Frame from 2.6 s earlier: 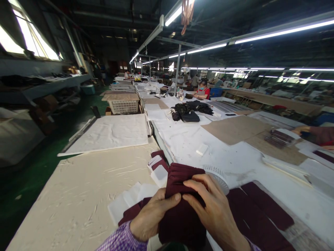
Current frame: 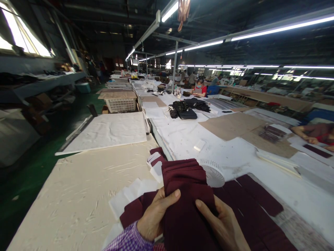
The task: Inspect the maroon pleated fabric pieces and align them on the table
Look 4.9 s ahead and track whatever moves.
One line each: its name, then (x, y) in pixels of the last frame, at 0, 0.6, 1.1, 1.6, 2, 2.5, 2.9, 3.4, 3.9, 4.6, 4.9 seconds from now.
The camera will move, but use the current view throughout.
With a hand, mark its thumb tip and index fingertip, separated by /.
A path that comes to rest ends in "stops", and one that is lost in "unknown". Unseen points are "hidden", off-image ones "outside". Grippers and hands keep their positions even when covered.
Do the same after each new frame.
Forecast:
stack of maroon fabric pieces: (187, 204) (184, 201) (183, 199) (182, 201) (182, 199) (182, 198) (184, 199) (179, 197) (177, 193) (184, 201) (184, 202)
left hand: (181, 191)/(183, 187) (178, 189)/(179, 181) (176, 184)/(178, 178) (178, 186)/(181, 180) (176, 185)/(180, 180) (176, 185)/(178, 181) (178, 189)/(180, 182) (173, 187)/(176, 185) (172, 185)/(174, 183) (177, 193)/(177, 180) (179, 193)/(180, 183)
right hand: (196, 199)/(191, 193) (195, 200)/(191, 195) (200, 200)/(207, 216) (200, 199)/(203, 188) (199, 196)/(200, 188) (200, 192)/(202, 199) (200, 190)/(203, 197) (201, 193)/(203, 182) (199, 196)/(200, 194) (196, 201)/(195, 204) (197, 201)/(198, 202)

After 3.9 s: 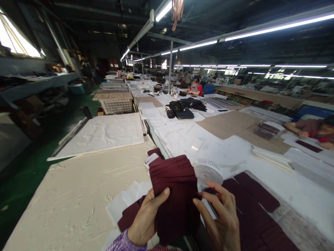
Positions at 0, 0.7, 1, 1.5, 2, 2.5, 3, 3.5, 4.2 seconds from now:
stack of maroon fabric pieces: (175, 197) (182, 205) (183, 206) (181, 208) (183, 208) (186, 208) (185, 205) (183, 205) (182, 203)
left hand: (170, 189)/(172, 186) (175, 197)/(175, 183) (177, 197)/(178, 186) (177, 200)/(180, 191) (158, 181)/(178, 179) (165, 189)/(178, 182) (184, 205)/(182, 187) (178, 198)/(181, 186) (170, 188)/(175, 181)
right hand: (198, 199)/(199, 196) (194, 204)/(194, 207) (196, 204)/(197, 205) (200, 209)/(194, 198) (199, 199)/(197, 202) (199, 193)/(197, 196) (199, 191)/(198, 197) (199, 194)/(200, 186) (191, 196)/(188, 188)

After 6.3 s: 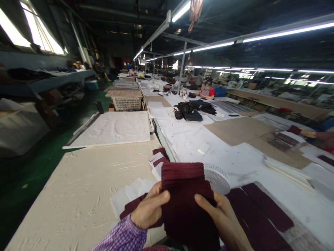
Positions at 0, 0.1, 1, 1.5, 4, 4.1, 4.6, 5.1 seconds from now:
stack of maroon fabric pieces: (188, 204) (188, 204) (182, 202) (182, 199) (181, 206) (182, 205) (183, 209) (182, 211)
left hand: (170, 189)/(179, 179) (180, 202)/(182, 184) (177, 194)/(181, 186) (176, 190)/(179, 186) (159, 174)/(174, 177) (161, 184)/(173, 180) (179, 211)/(182, 189) (180, 209)/(183, 191)
right hand: (195, 192)/(189, 193) (195, 191)/(189, 191) (197, 196)/(199, 182) (189, 198)/(186, 190) unknown

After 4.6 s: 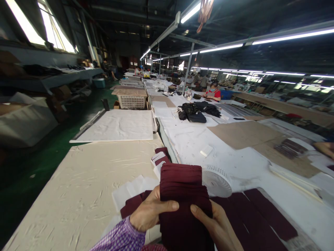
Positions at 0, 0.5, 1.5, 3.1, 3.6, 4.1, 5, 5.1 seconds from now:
stack of maroon fabric pieces: (184, 206) (184, 208) (185, 200) (180, 193) (177, 199) (177, 199) (179, 211) (180, 207)
left hand: (181, 207)/(184, 186) (182, 205)/(185, 188) (183, 198)/(186, 182) (161, 164)/(171, 164) (165, 174)/(169, 170) (164, 172)/(166, 170) (164, 168)/(169, 166) (168, 172)/(172, 169)
right hand: (191, 202)/(185, 193) (195, 201)/(199, 181) (196, 188)/(193, 181) (189, 192)/(187, 182) (189, 212)/(192, 204) (191, 209)/(189, 192) unknown

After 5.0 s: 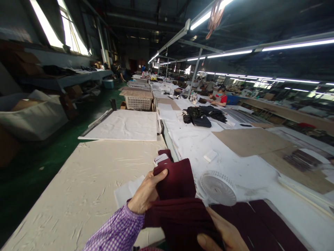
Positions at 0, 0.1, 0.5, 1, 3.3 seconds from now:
stack of maroon fabric pieces: (183, 213) (184, 209) (188, 210) (189, 204) (183, 201)
left hand: (169, 169)/(174, 167) (173, 173)/(177, 170) (176, 177)/(181, 175) (177, 204)/(183, 184) (176, 194)/(180, 181)

